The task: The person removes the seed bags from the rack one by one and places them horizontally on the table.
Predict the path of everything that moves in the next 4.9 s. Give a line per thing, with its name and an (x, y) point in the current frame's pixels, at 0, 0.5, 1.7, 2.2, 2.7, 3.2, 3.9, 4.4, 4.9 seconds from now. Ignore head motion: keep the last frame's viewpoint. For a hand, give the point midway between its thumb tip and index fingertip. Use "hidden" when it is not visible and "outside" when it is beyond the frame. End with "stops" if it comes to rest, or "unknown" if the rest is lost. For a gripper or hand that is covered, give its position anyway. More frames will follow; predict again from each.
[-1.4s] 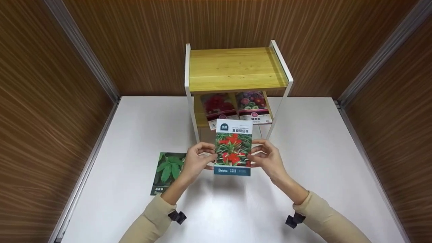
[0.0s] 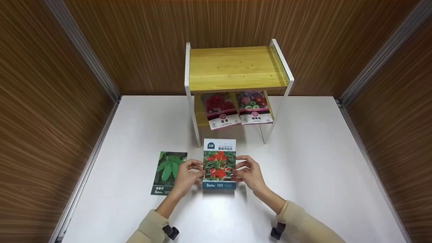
white and teal seed packet with red flowers: (219, 164) (216, 167) (208, 171) (206, 171) stops
left hand: (208, 167) (205, 169) (197, 172) (195, 172) (194, 173) (194, 174) (194, 174) (194, 174) (195, 166)
right hand: (237, 164) (234, 166) (225, 170) (224, 170) (222, 170) (222, 171) (224, 172) (223, 172) (227, 166)

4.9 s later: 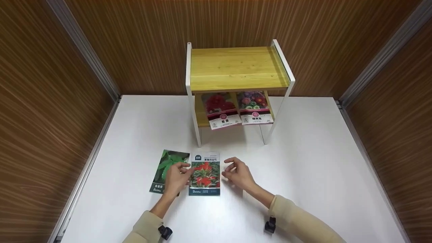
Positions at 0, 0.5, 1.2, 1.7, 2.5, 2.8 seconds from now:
left hand: (196, 165) (200, 156) (209, 139) (214, 131) (216, 128) (217, 127)
right hand: (227, 166) (230, 160) (234, 145) (232, 136) (231, 124) (232, 124)

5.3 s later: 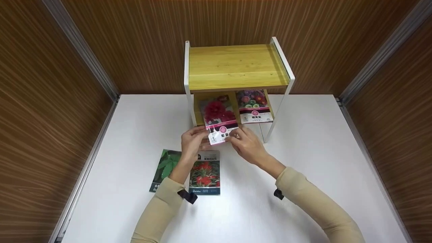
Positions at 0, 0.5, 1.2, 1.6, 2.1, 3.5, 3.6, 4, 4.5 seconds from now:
pink hollyhock seed packet: (219, 120) (220, 123) (220, 125) (219, 127) (219, 130) (220, 130) (220, 130) (222, 133) (223, 139)
left hand: (212, 128) (212, 128) (211, 130) (210, 132) (211, 134) (211, 134) (211, 135) (212, 137) (213, 142)
right hand: (231, 139) (232, 142) (235, 143) (240, 135) (241, 130) (238, 133) (238, 133) (240, 135) (241, 141)

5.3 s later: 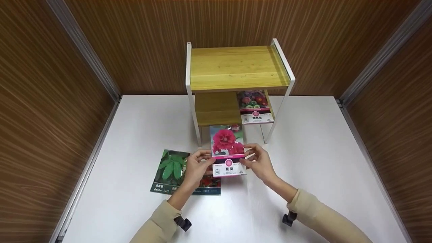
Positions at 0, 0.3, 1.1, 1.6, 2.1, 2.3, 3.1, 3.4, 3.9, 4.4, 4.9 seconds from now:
pink hollyhock seed packet: (227, 151) (230, 154) (234, 160) (237, 163) (239, 165) (240, 167) (240, 168) stops
left hand: (218, 154) (220, 158) (224, 163) (228, 164) (230, 167) stops
right hand: (245, 152) (247, 157) (251, 163) (253, 165) (256, 167) (257, 168) (257, 170) stops

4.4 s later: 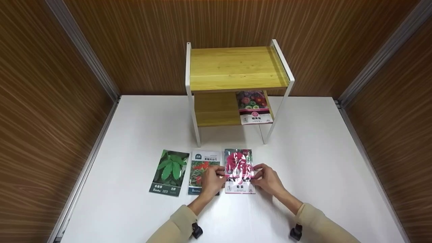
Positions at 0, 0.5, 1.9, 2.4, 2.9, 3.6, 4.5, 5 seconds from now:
seed packet with multicolored flowers: (254, 107) (254, 107) (254, 107) (254, 107) (254, 107) (254, 108) (254, 112) (253, 116)
left hand: (229, 172) (230, 170) (240, 143) (248, 135) (250, 130) (249, 127) (246, 126) (245, 125)
right hand: (256, 174) (256, 173) (262, 139) (262, 128) (259, 122) (258, 121) (257, 127) (257, 133)

